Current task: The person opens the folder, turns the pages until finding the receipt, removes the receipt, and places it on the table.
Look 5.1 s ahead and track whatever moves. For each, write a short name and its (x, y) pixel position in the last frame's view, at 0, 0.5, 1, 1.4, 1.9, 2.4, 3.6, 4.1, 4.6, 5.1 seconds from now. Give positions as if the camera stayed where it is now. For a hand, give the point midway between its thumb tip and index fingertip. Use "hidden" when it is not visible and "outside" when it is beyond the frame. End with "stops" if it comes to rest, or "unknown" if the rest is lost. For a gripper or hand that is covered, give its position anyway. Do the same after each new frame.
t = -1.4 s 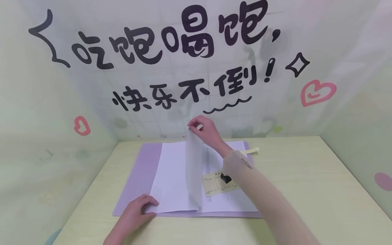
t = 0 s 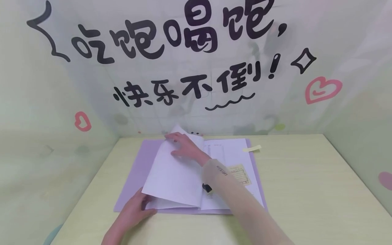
right hand: (163, 144) (162, 152) (163, 158) (163, 159) (164, 163) (164, 163) (175, 148) (208, 146) (228, 159) (234, 168)

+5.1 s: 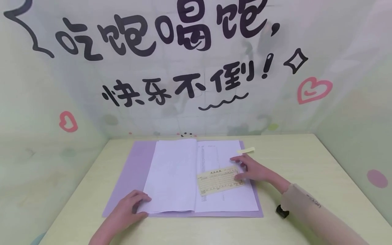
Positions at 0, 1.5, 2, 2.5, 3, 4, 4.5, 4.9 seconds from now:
yellow paper receipt: (220, 180) (220, 179) (220, 180) (221, 179) (226, 177) (255, 164) (275, 163) (283, 165)
right hand: (227, 169) (230, 173) (231, 172) (233, 169) (238, 166) (269, 156) (289, 154) (297, 156)

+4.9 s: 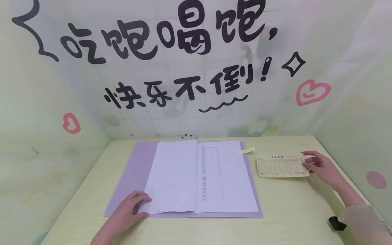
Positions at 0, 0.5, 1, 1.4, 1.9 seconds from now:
right hand: (296, 158) (293, 163) (292, 166) stops

